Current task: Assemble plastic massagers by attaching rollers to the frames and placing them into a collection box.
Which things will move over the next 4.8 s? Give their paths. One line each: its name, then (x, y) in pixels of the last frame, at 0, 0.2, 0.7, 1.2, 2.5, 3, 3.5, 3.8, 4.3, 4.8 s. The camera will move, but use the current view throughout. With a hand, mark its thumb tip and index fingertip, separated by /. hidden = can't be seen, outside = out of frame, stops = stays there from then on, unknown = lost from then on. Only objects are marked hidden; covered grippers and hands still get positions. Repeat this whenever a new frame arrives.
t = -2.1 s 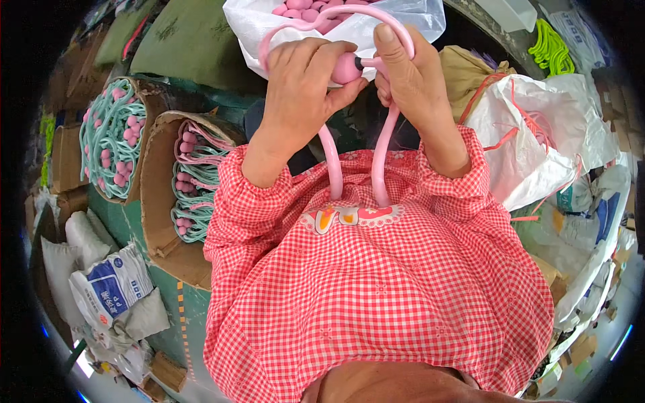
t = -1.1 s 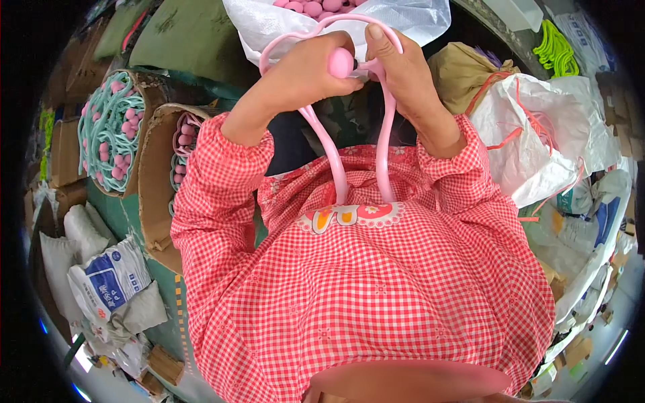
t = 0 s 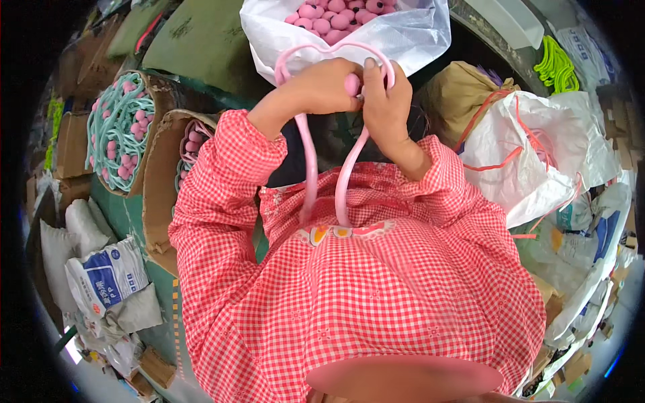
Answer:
pink plastic massager frame: (333, 121) (332, 117) (345, 107) (341, 104) (228, 132) (285, 88) (282, 86) (285, 94) (304, 102) (319, 114)
pink roller ball: (352, 85) (354, 83) (361, 62) (354, 70) (226, 111) (263, 74) (273, 51) (274, 55) (298, 66) (297, 81)
pink roller ball: hidden hidden hidden hidden hidden outside (306, 70) (309, 77) (289, 93) (262, 111)
left hand: (357, 101)/(355, 82) (360, 96)/(351, 81) (341, 76)/(339, 62) (336, 75)/(333, 69) (233, 87)/(249, 86) (218, 88)/(236, 88) (292, 81)/(285, 67) (289, 79)/(288, 79) (307, 105)/(291, 77) (243, 108)/(282, 98)
right hand: (372, 60)/(368, 78) (373, 61)/(367, 70) (391, 35)/(377, 38) (382, 39)/(377, 57) (318, 20)/(321, 13) (364, 5)/outside (310, 83)/(298, 50) (311, 93)/(298, 59) (311, 100)/(311, 58) (358, 61)/(340, 74)

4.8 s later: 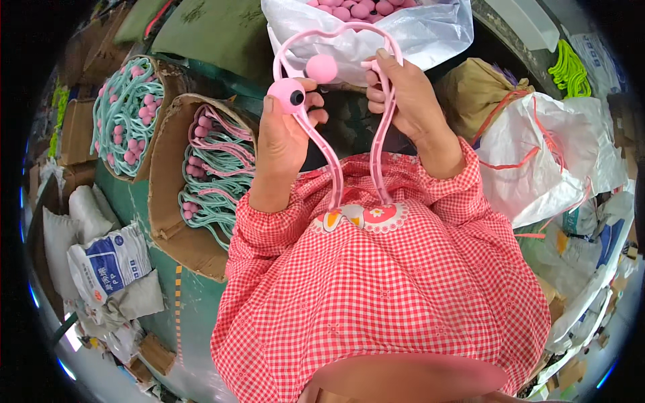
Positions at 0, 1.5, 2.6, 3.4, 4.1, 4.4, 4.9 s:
pink plastic massager frame: (343, 103) (327, 110) (290, 97) (172, 169) (203, 213) (204, 201) (202, 212)
pink roller ball: (321, 68) hidden hidden (167, 135) hidden hidden hidden
pink roller ball: (285, 96) (328, 108) (303, 78) (177, 119) hidden hidden hidden
left hand: (266, 92)/(306, 84) (338, 120)/(329, 93) (301, 90)/(280, 75) (204, 176)/(200, 170) (210, 205)/(206, 206) (206, 188)/(206, 187) (184, 182)/(183, 177)
right hand: (384, 53)/(364, 64) (343, 84)/(351, 89) (300, 53)/(306, 74) (186, 91)/(192, 94) (404, 70)/(399, 76) (588, 162)/(589, 164) (552, 170)/(556, 172)

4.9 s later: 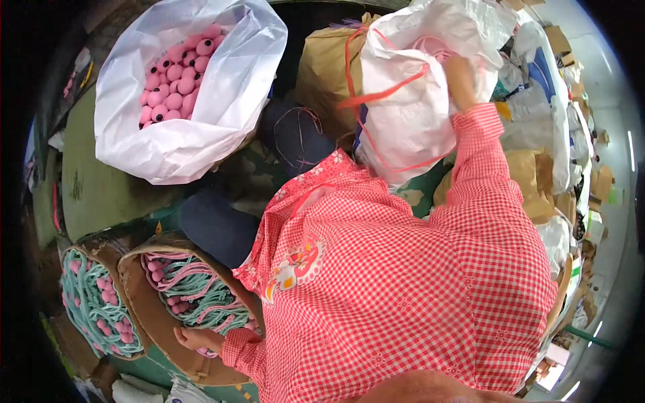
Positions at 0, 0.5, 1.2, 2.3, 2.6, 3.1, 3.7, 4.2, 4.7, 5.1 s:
pink plastic massager frame: hidden hidden (216, 168) (168, 231) (182, 214) (191, 207) (218, 196) (196, 214) (195, 187) (278, 71)
pink roller ball: hidden hidden hidden (171, 77) (173, 143) (188, 189) (211, 191) (175, 215) (173, 190) (254, 32)
left hand: (179, 328)/(174, 324) (154, 288)/(150, 284) (144, 146)/(159, 102) (135, 268)/(149, 255) (147, 236)/(162, 225) (158, 233)/(177, 221) (182, 223)/(206, 219) (157, 243)/(180, 224) (148, 225)/(174, 215) (188, 72)/(187, 61)
right hand: (444, 66)/(448, 65) (478, 16)/(474, 2) (106, 128)/(104, 125) (170, 73)/(165, 72) (174, 148)/(154, 135) (198, 205)/(171, 183) (219, 205)/(201, 189) (198, 207)/(159, 194) (214, 121)/(206, 141) (321, 18)/(296, 34)

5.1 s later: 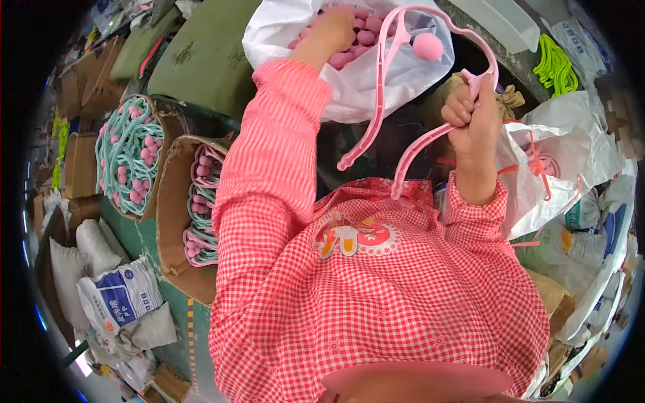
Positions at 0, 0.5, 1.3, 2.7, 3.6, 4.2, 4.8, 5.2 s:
pink plastic massager frame: (428, 91) (432, 108) (423, 109) (395, 119) (303, 164) (231, 130) (198, 224) (164, 281)
pink roller ball: (427, 46) (425, 56) (397, 63) hidden hidden (175, 137) hidden hidden
pink roller ball: hidden (362, 15) (372, 98) (378, 111) (329, 131) (203, 131) hidden hidden
left hand: (348, 36)/(351, 26) (367, 29)/(358, 12) (384, 119)/(372, 78) (388, 127)/(388, 97) (332, 145)/(329, 125) (235, 178)/(196, 173) (210, 222)/(182, 220) (228, 234)/(217, 225)
right hand: (483, 72)/(459, 72) (467, 75)/(462, 73) (400, 97)/(421, 68) (424, 90)/(407, 103) (336, 109)/(336, 124) (240, 104)/(224, 117) (256, 195)/(239, 179) (331, 167)/(323, 155)

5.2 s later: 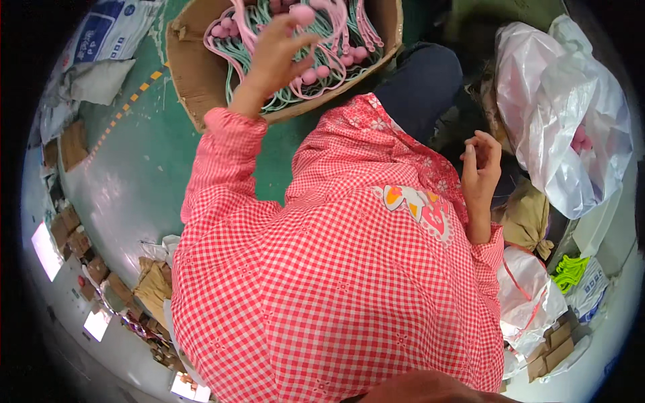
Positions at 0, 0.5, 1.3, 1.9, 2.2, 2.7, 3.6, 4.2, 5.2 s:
pink plastic massager frame: (302, 25) (357, 14) (373, 11) stops
pink plastic massager frame: hidden hidden hidden hidden hidden hidden hidden (553, 339) (526, 100)
left hand: (310, 56)/(317, 36) (352, 70)/(363, 63) (347, 57)/(353, 58) (343, 21)/(348, 17) (396, 19)/(404, 16) (473, 73)/(476, 74) (486, 110)/(490, 117) (532, 158)/(536, 159) (501, 44)/(514, 54)
right hand: (469, 146)/(477, 133) (469, 163)/(471, 155) (511, 281)/(517, 274) (505, 293)/(506, 298) (486, 274)/(498, 267) (485, 285)/(489, 282) (510, 277)/(514, 278) (564, 366)/(563, 361) (544, 96)/(544, 87)

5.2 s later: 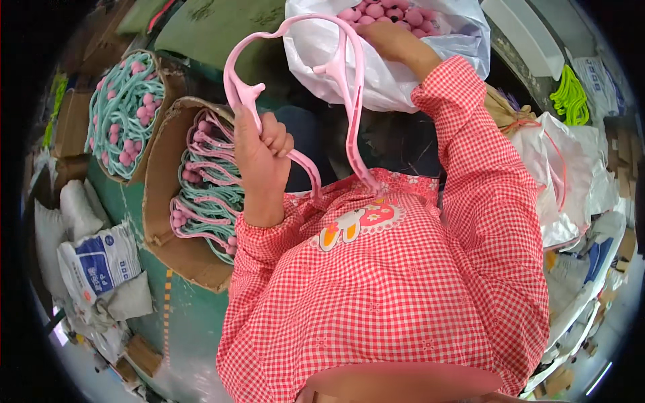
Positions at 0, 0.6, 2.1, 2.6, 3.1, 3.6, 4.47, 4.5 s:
pink plastic massager frame: (302, 96) (320, 116) (360, 136) (342, 137) (395, 104) (483, 109) (448, 112) (446, 112)
pink roller ball: hidden (409, 31) (354, 119) (325, 119) (383, 88) (482, 74) (429, 69) (426, 70)
left hand: (240, 110)/(257, 94) (268, 118)/(284, 108) (328, 127)/(337, 136) (294, 124)/(309, 134) (337, 89)/(357, 82) (362, 28)/(364, 21) (424, 98)/(418, 72) (427, 100)/(416, 68)
right hand: (358, 42)/(353, 34) (424, 22)/(389, 13) (345, 132)/(349, 104) (352, 128)/(352, 112) (458, 103)/(429, 104) (525, 119)/(510, 102) (470, 102)/(463, 83) (473, 102)/(460, 85)

